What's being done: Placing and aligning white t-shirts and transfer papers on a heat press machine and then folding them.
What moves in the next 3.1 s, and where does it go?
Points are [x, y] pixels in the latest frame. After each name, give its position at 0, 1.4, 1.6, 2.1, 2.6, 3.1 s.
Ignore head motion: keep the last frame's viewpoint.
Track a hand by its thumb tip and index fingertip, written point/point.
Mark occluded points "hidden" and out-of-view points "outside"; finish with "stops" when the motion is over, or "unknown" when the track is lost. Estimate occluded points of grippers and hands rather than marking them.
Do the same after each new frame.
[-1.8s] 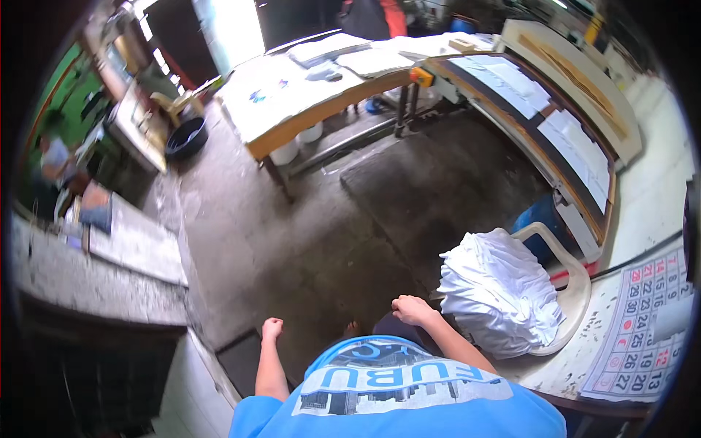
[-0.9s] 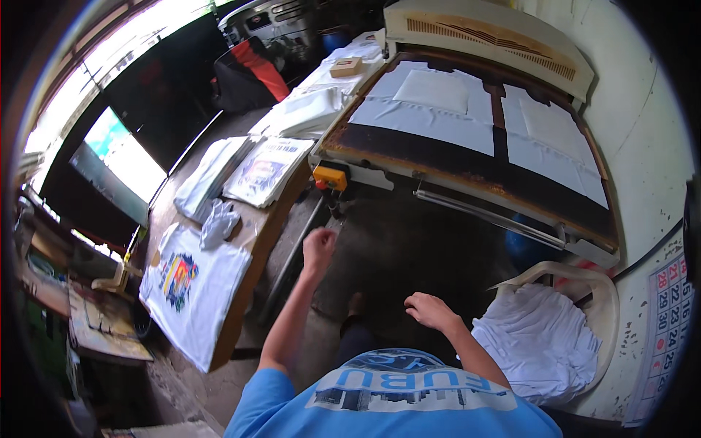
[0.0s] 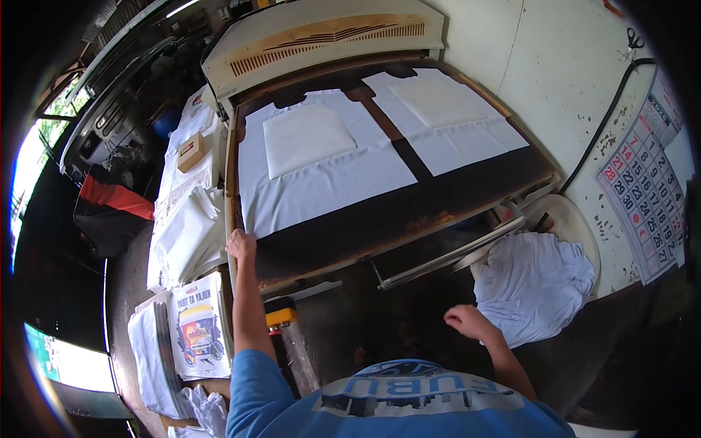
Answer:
white printed t-shirt panel: [320, 164] [285, 221] stops
white printed t-shirt panel: [447, 120] [449, 202] [444, 210] [439, 178] stops
white transfer paper sheet: [307, 139] [294, 213] [299, 209] [308, 268] [304, 290] [291, 278]
white transfer paper sheet: [440, 101] [440, 101] [440, 101] [439, 168] [364, 237] [359, 256]
left hand: [241, 233]/[239, 235] [260, 275]/[255, 274] [262, 272]/[259, 269] [297, 347]/[291, 340] [330, 347]/[334, 345] [332, 334]/[337, 339]
right hand: [448, 320]/[448, 319] [424, 293]/[427, 292] [416, 286]/[426, 284] [426, 219]/[428, 215] [349, 321]/[349, 317] [349, 346]/[345, 343]

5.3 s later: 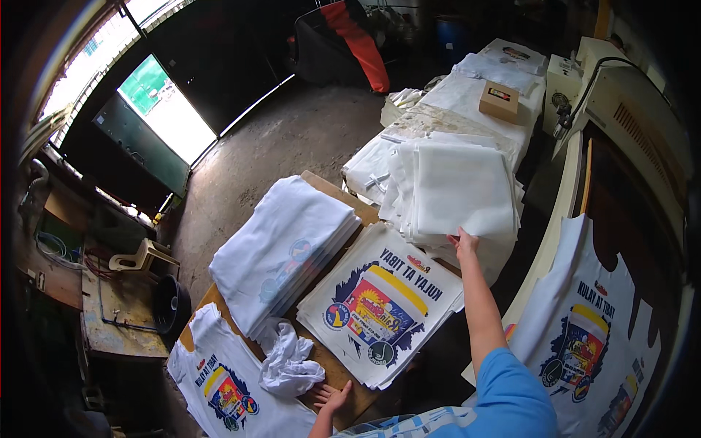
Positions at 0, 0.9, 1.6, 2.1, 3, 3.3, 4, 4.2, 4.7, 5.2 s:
white printed t-shirt panel: [570, 334] [570, 334] [570, 334] [570, 334] [570, 334] [570, 334] [544, 366] [547, 361] [526, 396] outside
white printed t-shirt panel: [624, 383] [624, 383] [624, 383] [606, 395] [669, 328] [585, 350] [550, 355] [553, 355] [531, 386] outside
white transfer paper sheet: [458, 192] [489, 240] hidden hidden hidden hidden hidden hidden hidden hidden
left hand: [351, 381]/[318, 384] [351, 394]/[345, 384] outside outside unknown
right hand: [459, 226]/[459, 228] outside outside outside unknown

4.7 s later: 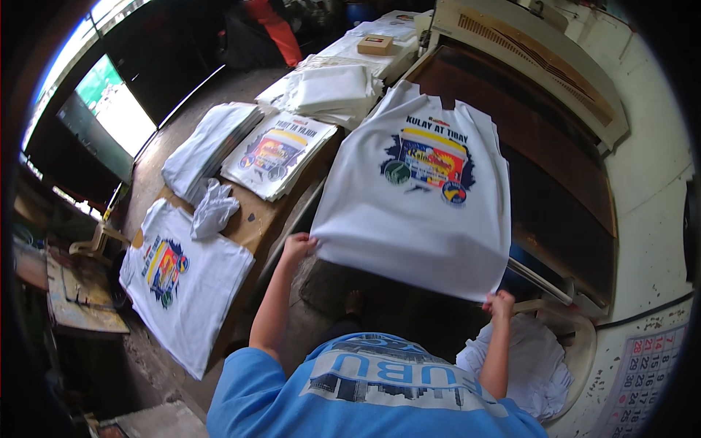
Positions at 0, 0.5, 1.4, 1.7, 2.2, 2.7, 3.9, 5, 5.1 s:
white printed t-shirt panel: [416, 197] [375, 348] [189, 397] [177, 393] [131, 340] [84, 262] [178, 277] hidden hidden
white printed t-shirt panel: [419, 192] [374, 351] [188, 387] [167, 402] [154, 315] [100, 245] [180, 275] [175, 263] [176, 263]
left hand: [316, 239]/[315, 241] [266, 357]/[267, 353] outside/[131, 436] outside [86, 359]/[88, 356] [70, 340]/[71, 336] [199, 364]/[198, 371] [180, 347]/[172, 344] [180, 346]/[172, 343]
right hand: [488, 294]/[489, 295] [475, 300]/[480, 300] [239, 231]/[233, 227] [217, 248]/[212, 237] [120, 173]/[121, 172] [143, 149]/[143, 147] [255, 247]/[258, 242] [257, 255]/[264, 251] [258, 254]/[264, 250]

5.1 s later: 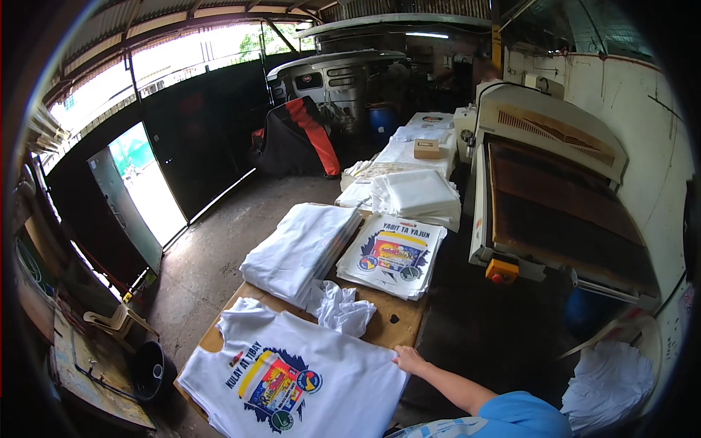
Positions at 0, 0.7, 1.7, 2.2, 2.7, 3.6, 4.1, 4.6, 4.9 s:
white printed t-shirt panel: [294, 378] [301, 397] stops
left hand: outside outside outside outside [519, 430]/[517, 429] [606, 404]/[603, 404] [629, 400]/[625, 400] [639, 400]/[636, 400] [629, 392]/[632, 376]
right hand: [391, 359]/[397, 354] outside unknown

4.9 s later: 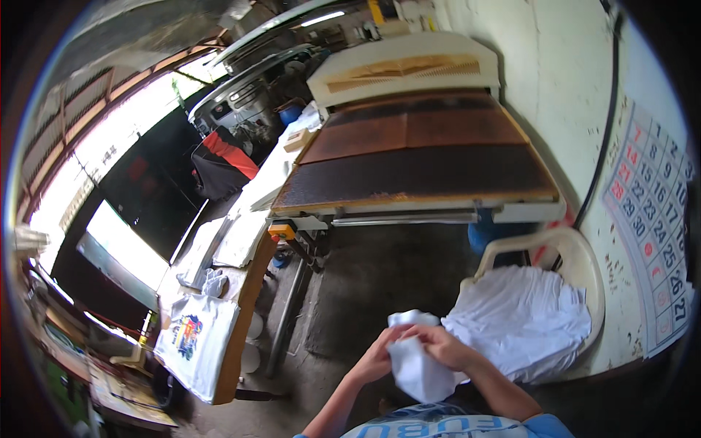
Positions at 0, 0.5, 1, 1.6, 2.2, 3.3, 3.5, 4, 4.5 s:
plain white t-shirt panel: [416, 359] [327, 349] [298, 262] [291, 209] [280, 243] [272, 229] [270, 228] [255, 161] [312, 178]
plain white t-shirt panel: [425, 364] [376, 337] [349, 278] [339, 238] [334, 282] [461, 327] [494, 318] [475, 186] [475, 186]
left hand: [409, 352]/[411, 329] [316, 362]/[309, 356] [299, 284]/[294, 279] [294, 246]/[295, 243] [301, 226]/[303, 227] [216, 202]/[223, 197] [222, 196]/[229, 192] [232, 151]/[237, 147] [266, 137]/[265, 133]
right hand: [420, 350]/[406, 341] [327, 309]/[321, 310] [281, 205]/[273, 205] [280, 169]/[275, 171] [292, 226]/[298, 226] [550, 301]/[560, 289] [595, 209]/[599, 203] [303, 197]/[302, 173] [352, 118]/[353, 113]

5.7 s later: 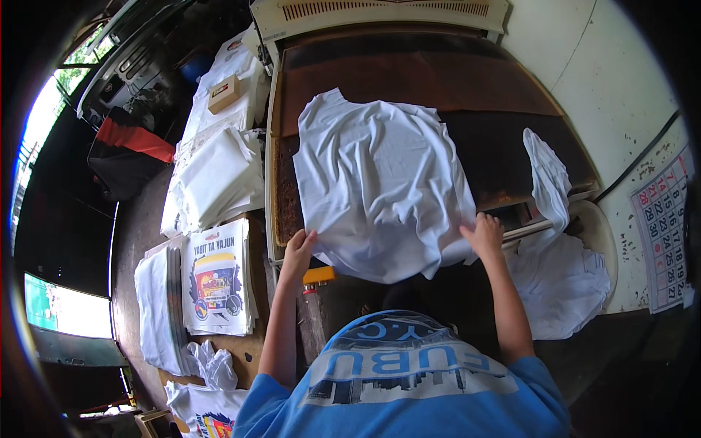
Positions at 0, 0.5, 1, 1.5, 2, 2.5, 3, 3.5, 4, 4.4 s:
plain white t-shirt panel: [383, 186] [361, 180] [360, 112] [359, 74] [358, 55] [362, 107] [368, 113] [378, 115] stops
left hand: [319, 232]/[321, 234] [229, 190]/[239, 184] [146, 99]/[138, 86] [239, 32]/[235, 22] [264, 68]/[259, 58] [292, 149]/[290, 141] [287, 163]/[287, 159] [270, 203]/[268, 193] [402, 230]/[406, 227] [514, 238]/[508, 233]
right hand: [469, 227]/[480, 221] [492, 199]/[489, 205] [545, 65]/[538, 54] outside [456, 33]/[452, 33] [459, 120]/[462, 125] [474, 134]/[477, 139] [498, 164]/[499, 162] [527, 228]/[528, 227] [564, 226]/[566, 224]

